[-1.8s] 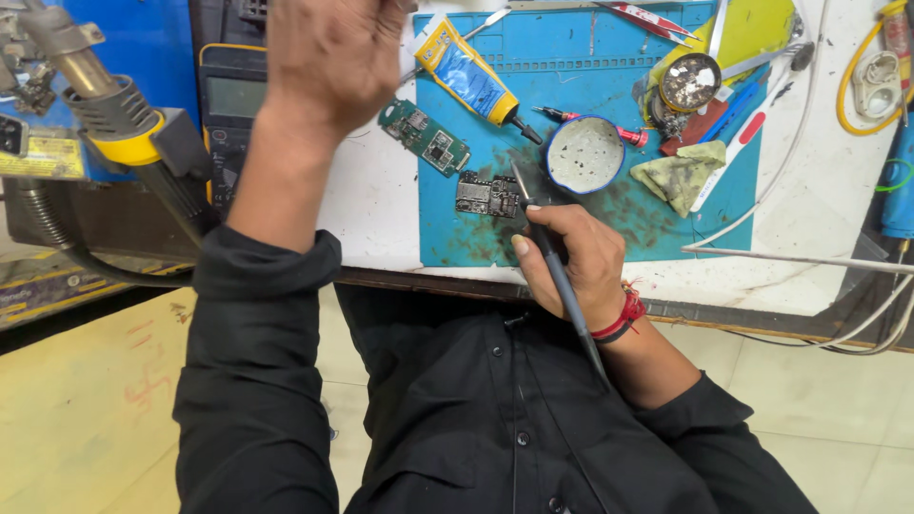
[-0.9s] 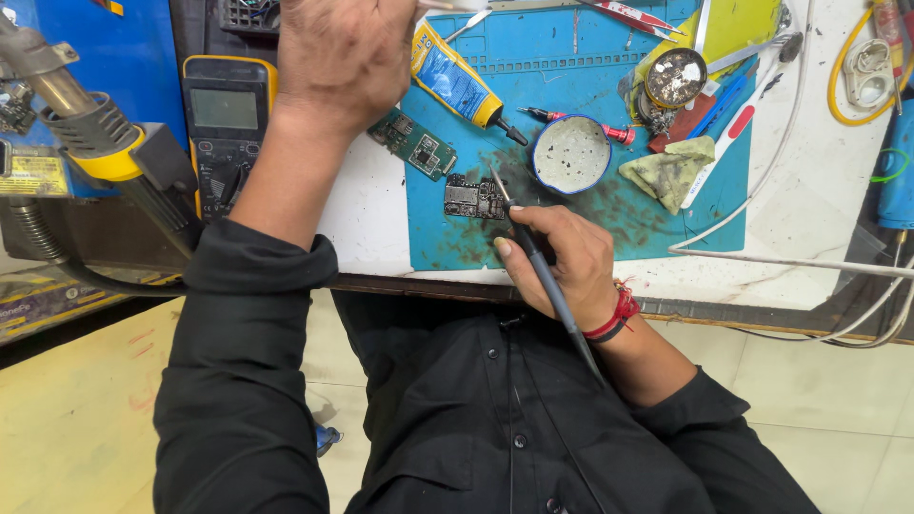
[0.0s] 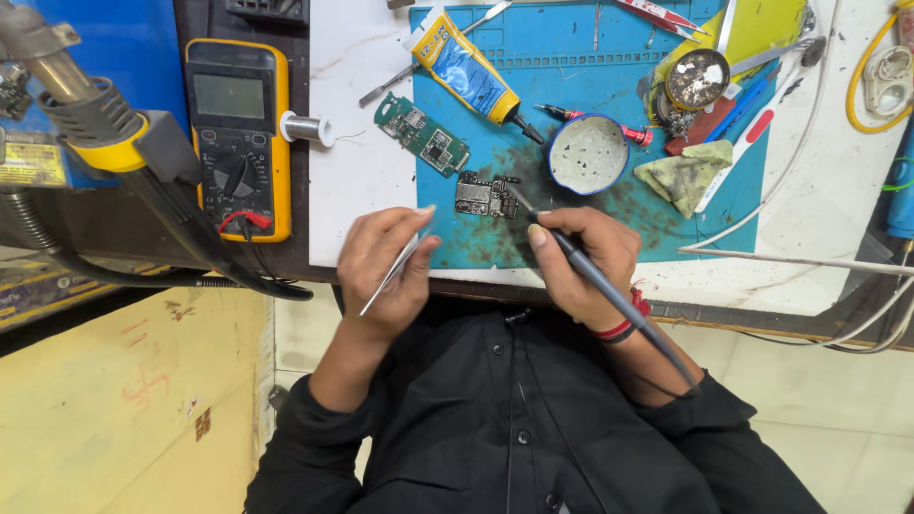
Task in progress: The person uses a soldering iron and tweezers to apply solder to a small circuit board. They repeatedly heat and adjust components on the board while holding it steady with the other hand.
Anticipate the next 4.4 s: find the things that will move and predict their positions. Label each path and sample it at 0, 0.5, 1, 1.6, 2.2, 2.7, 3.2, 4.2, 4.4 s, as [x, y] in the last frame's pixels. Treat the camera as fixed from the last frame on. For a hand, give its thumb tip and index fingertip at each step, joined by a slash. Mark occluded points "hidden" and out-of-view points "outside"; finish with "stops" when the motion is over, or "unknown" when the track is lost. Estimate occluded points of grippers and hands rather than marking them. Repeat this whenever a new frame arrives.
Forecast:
metal tweezers: [396, 268] [428, 221] stops
left hand: [438, 233]/[427, 208] [470, 207]/[466, 196] stops
right hand: [537, 225]/[548, 216] [529, 237]/[541, 231] stops

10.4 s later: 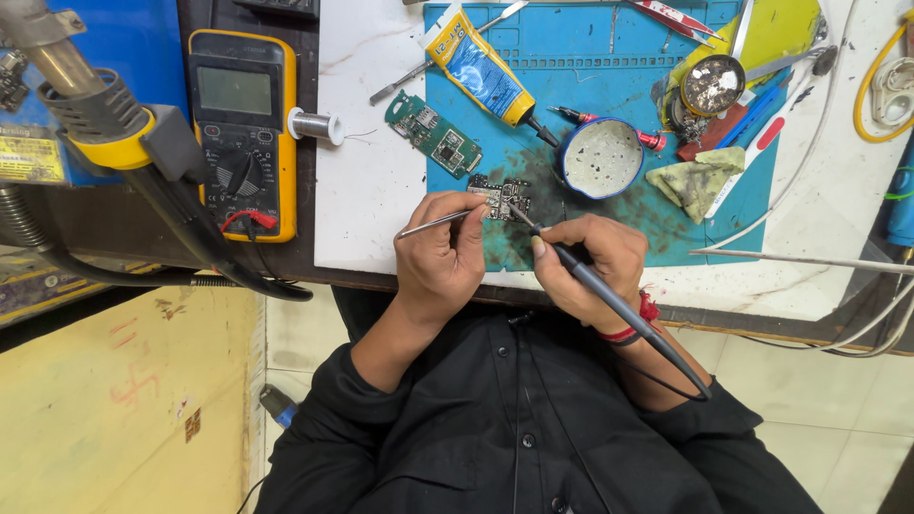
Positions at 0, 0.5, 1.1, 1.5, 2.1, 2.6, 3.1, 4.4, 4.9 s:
grey soldering iron: [603, 291] [601, 289] [602, 291] [601, 290] [553, 276] [600, 273] [605, 283] stops
right hand: [539, 240]/[549, 235] [534, 241]/[546, 235] [537, 241]/[548, 236] [539, 241]/[550, 234] [518, 233]/[525, 202] [549, 225]/[563, 213] [541, 233]/[552, 227] stops

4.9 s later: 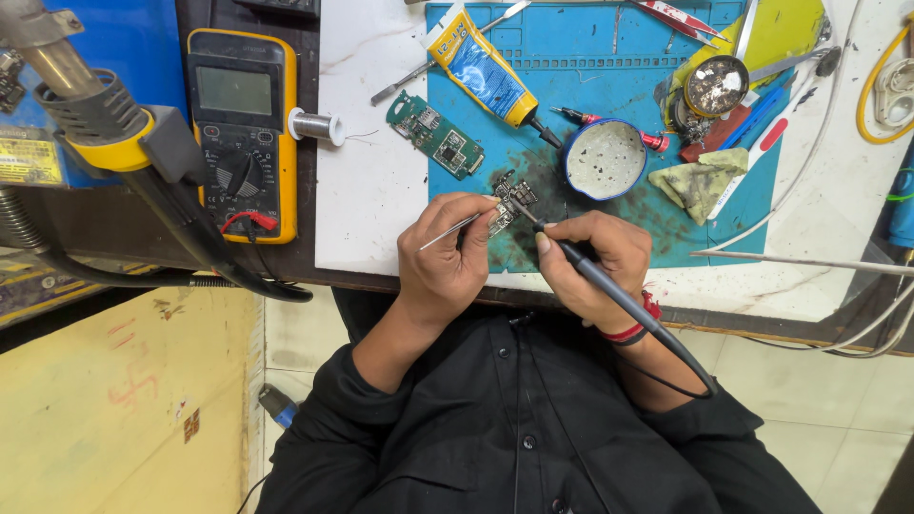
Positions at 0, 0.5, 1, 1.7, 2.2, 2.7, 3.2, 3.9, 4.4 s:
grey soldering iron: [608, 286] [609, 286] [607, 285] [606, 284] [566, 276] [573, 272] [609, 290] stops
right hand: [544, 234]/[553, 228] [543, 235]/[553, 228] [543, 233]/[552, 227] [542, 234]/[552, 228] [527, 238]/[534, 216] [531, 239]/[563, 201] [542, 234]/[554, 228] stops

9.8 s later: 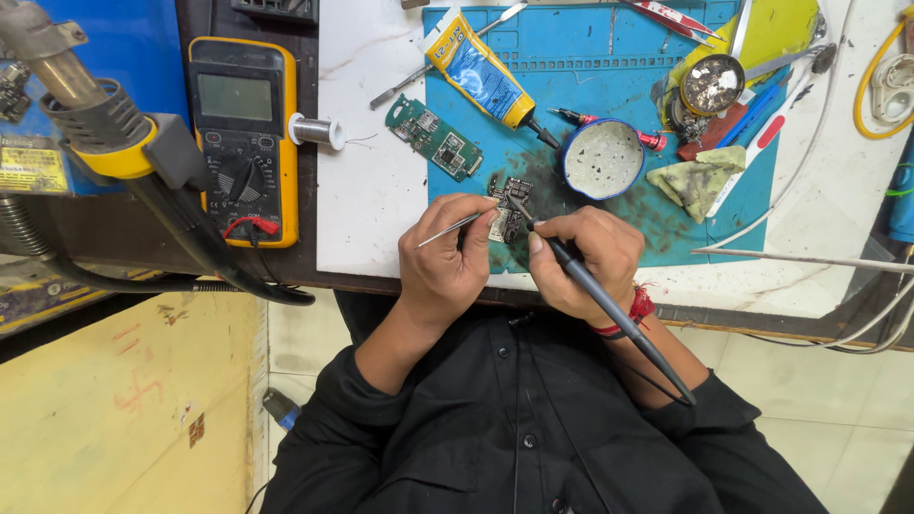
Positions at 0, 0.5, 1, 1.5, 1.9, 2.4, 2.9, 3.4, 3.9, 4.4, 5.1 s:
grey soldering iron: [596, 290] [597, 268] [603, 288] [603, 290] [603, 289] [609, 290] [606, 289] [605, 288] [553, 263] [543, 259] [597, 293]
metal tweezers: [456, 227] [455, 226] [454, 227] [455, 228] [455, 228] [454, 228] [455, 227] [455, 227] [442, 225] [418, 228] [439, 225]
right hand: [536, 237]/[546, 230] [541, 225]/[561, 210] [538, 231]/[547, 229] [540, 233]/[547, 228] [540, 232]/[549, 230] [542, 232]/[552, 232] [542, 232]/[550, 232] [543, 231]/[549, 230] [523, 240]/[525, 190] [514, 230]/[521, 185] [537, 242]/[551, 235]

